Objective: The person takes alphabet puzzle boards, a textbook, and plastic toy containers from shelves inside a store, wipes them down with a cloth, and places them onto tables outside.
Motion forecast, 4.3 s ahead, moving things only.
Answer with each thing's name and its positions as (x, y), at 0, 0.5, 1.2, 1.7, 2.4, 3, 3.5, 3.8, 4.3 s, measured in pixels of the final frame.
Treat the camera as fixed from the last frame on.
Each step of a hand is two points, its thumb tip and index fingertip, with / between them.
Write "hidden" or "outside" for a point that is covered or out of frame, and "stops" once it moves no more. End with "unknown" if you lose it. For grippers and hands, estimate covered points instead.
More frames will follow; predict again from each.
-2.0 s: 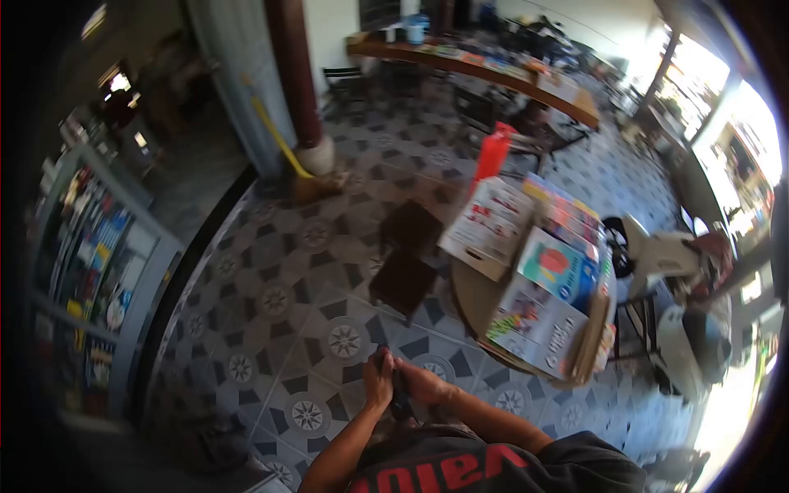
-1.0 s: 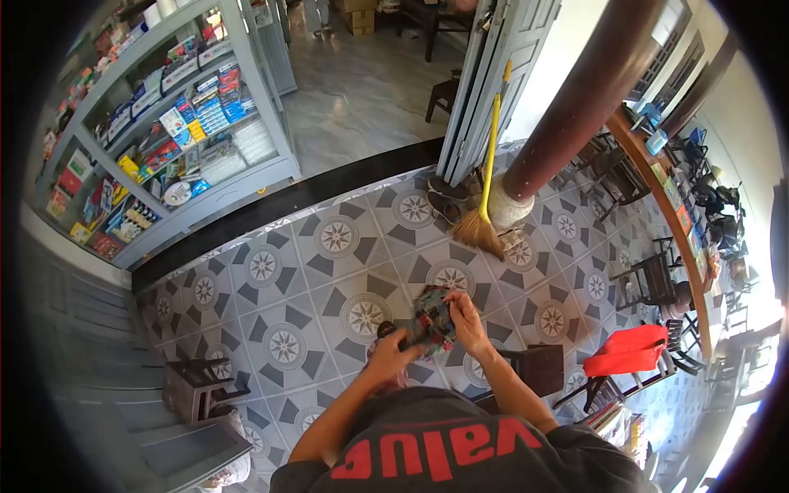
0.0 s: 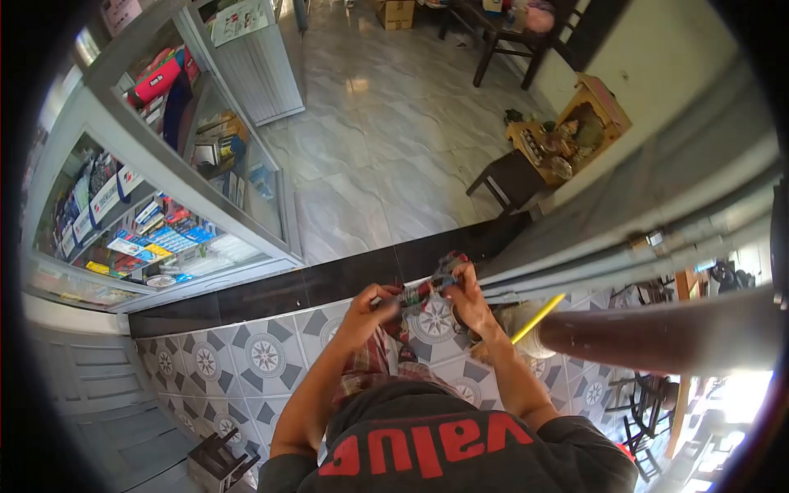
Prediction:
dark multicolored woven cloth: (423, 290) (362, 79) outside (258, 21) (198, 47) (141, 89) (127, 95) (122, 89) (126, 79)
left hand: (398, 308)/(394, 304) (327, 86)/(326, 84) (286, 10)/(285, 7) (232, 33)/(238, 32) (186, 51)/(186, 57) (137, 94)/(138, 101) (123, 93)/(123, 96) (121, 87)/(115, 93) (127, 75)/(125, 77)
right hand: (448, 289)/(452, 275) (389, 68)/(384, 68) outside (266, 3)/(265, 7) (199, 42)/(198, 47) (139, 81)/(137, 88) (130, 94)/(126, 98) (124, 87)/(119, 93) (129, 78)/(125, 82)

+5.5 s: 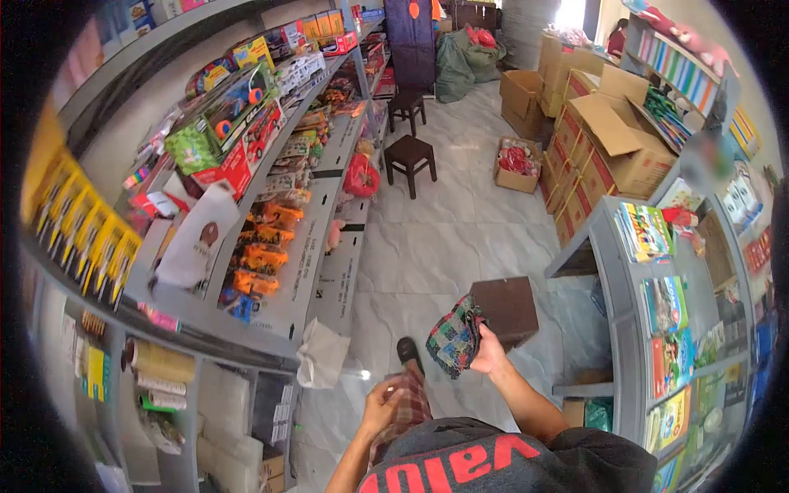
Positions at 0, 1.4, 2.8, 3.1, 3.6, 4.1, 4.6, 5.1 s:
dark multicolored woven cloth: (455, 336) (460, 91) (364, 21) (368, 20) (391, 12) (404, 25) (444, 54) (458, 80)
wooden alphabet puzzle board: hidden hidden (360, 15) (360, 19) (377, 13) (391, 21) (422, 55) (442, 80)
left hand: (403, 391)/(402, 379) (422, 111)/(423, 114) (364, 16)/(359, 21) (360, 19)/(357, 24) (377, 16)/(374, 18) (398, 28)/(396, 32) (451, 64)/(445, 68) (471, 87)/(464, 91)
right hand: (477, 320)/(458, 322) (469, 83)/(461, 87) (367, 22)/(365, 19) (370, 21)/(368, 19) (393, 11)/(391, 11) (412, 30)/(402, 24) (450, 57)/(447, 52) (464, 79)/(465, 76)

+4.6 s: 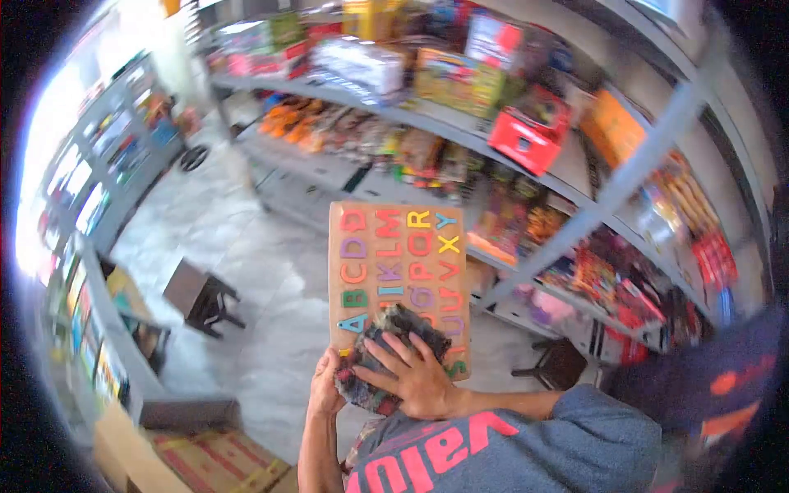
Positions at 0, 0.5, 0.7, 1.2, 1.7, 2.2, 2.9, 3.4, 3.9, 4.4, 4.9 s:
dark multicolored woven cloth: (388, 360) (241, 295) (219, 236) (187, 217) (152, 167) (138, 137) (133, 151) (114, 148) (100, 145) (86, 159) (65, 186)
wooden alphabet puzzle board: (398, 291) (242, 255) (239, 216) (178, 189) (141, 170) (133, 152) (111, 159) (101, 145) (86, 165) (75, 177) (60, 188)
left hand: (327, 348)/(346, 340) (226, 314)/(232, 301) (216, 266)/(225, 258) (169, 230)/(175, 222) (136, 198)/(142, 195) (128, 176)/(131, 176) (110, 173)/(111, 176) (98, 160)/(98, 163) (80, 175)/(80, 178) (74, 190)/(73, 198) (61, 202)/(61, 206)
right hand: (394, 385)/(357, 354) (257, 327)/(230, 308) (226, 255)/(203, 239) (199, 225)/(177, 215) (164, 167)/(149, 160) (140, 136)/(140, 133) (133, 146)/(132, 153) (113, 139)/(109, 147) (100, 150)/(97, 151) (84, 163)/(83, 165) (62, 186)/(62, 190)

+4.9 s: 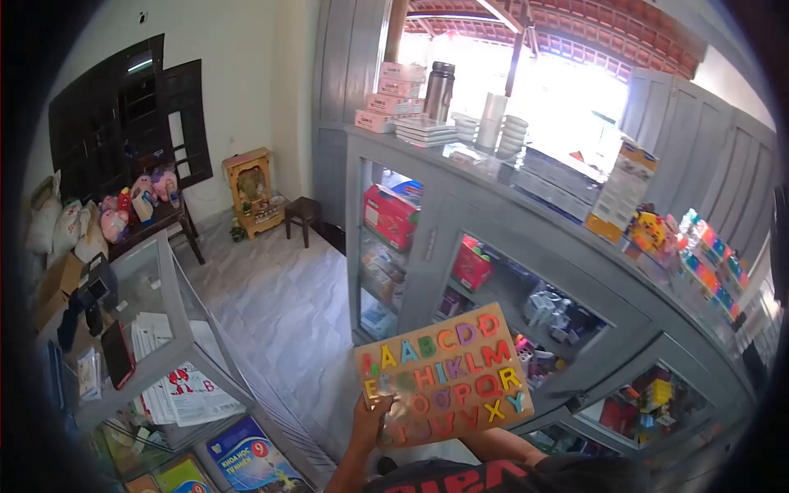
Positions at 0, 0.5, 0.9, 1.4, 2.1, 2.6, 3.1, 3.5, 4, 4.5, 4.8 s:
dark multicolored woven cloth: (457, 402) (381, 279) (324, 238) (303, 204) (363, 180) (410, 185) (448, 167) (479, 175) (504, 169) (530, 164) (539, 160)
wooden alphabet puzzle board: (444, 376) (323, 302) (283, 245) (273, 204) (337, 171) (389, 173) (432, 153) (466, 162) (489, 157) (516, 165) (526, 154)
left hand: (390, 402)/(383, 391) (287, 325)/(281, 319) (252, 249)/(248, 248) (248, 202)/(248, 204) (327, 156)/(329, 159) (375, 160)/(377, 164) (428, 138)/(429, 144) (462, 147)/(464, 153) (482, 141)/(485, 146) (516, 141)/(518, 147) (528, 143)/(528, 149)
right hand: (455, 386)/(443, 378) (374, 258)/(366, 259) (322, 228)/(317, 233) (305, 198)/(303, 200) (363, 177)/(364, 179) (408, 183)/(414, 183) (446, 165)/(453, 167) (477, 175)/(483, 173) (501, 169)/(505, 166) (529, 163)/(532, 163) (540, 157)/(540, 160)

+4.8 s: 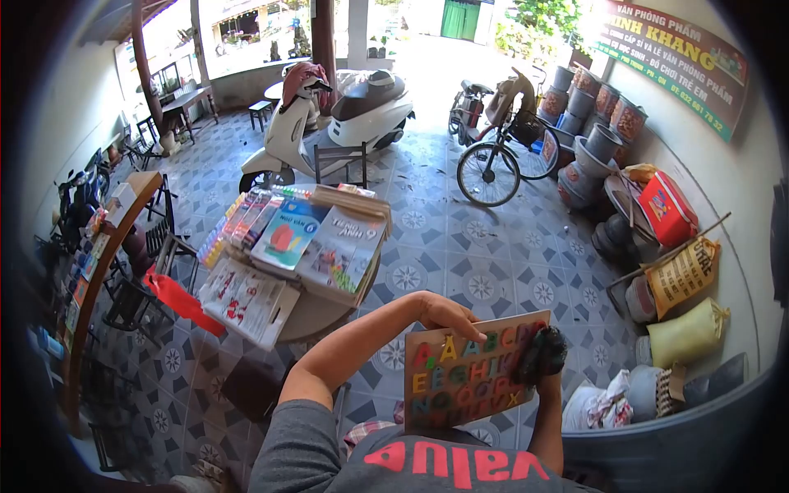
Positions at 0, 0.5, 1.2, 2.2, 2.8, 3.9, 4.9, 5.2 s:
dark multicolored woven cloth: (541, 354) (501, 241) (415, 194) (365, 189) (365, 186) (387, 181) (386, 239) (341, 220)
wooden alphabet puzzle board: (475, 370) (433, 202) (362, 176) (353, 186) (355, 191) (349, 186) (354, 193) (354, 193)
left hand: (487, 337)/(483, 344) (424, 192)/(425, 195) (370, 164)/(368, 168) (363, 172)/(355, 178) (362, 180)/(356, 186) (368, 183)/(354, 184) (396, 263)/(381, 270) (375, 276)/(360, 279)
right hand: (543, 338)/(540, 329) (508, 234)/(506, 232) (410, 185)/(408, 188) (359, 185)/(354, 191) (361, 179)/(358, 185) (381, 172)/(376, 180) (383, 233)/(367, 233) (348, 223)/(336, 210)

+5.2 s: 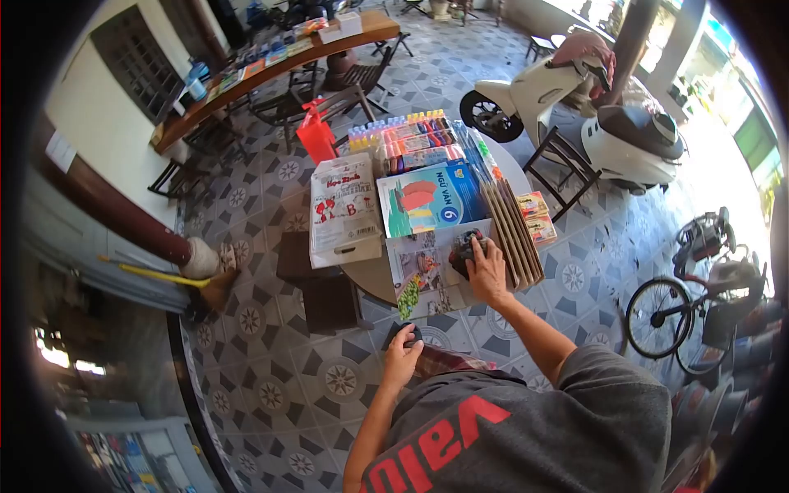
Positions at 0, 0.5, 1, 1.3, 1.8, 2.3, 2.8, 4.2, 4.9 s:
dark multicolored woven cloth: (467, 253) (440, 225) (440, 257) (420, 265) (477, 292) (472, 312) hidden (200, 303) (189, 203)
grey Tieng Anh 9 textbook: (441, 270) (441, 270) (441, 270) (441, 270) (440, 278) (433, 277) (437, 270) (202, 335) (181, 227)
left hand: (420, 341)/(411, 324) (402, 302)/(392, 290) (397, 259)/(399, 230) (397, 264)/(395, 235) (389, 280)/(382, 255) (382, 278)/(385, 272) (379, 275)/(387, 270) (180, 365)/(185, 358) (163, 241)/(167, 240)
right hand: (469, 262)/(473, 238) (442, 240)/(446, 211) (439, 271)/(455, 248) (415, 279)/(432, 259) (467, 304)/(492, 291) (483, 308)/(489, 302) (496, 268)/(485, 256) (189, 316)/(201, 322) (177, 208)/(186, 217)

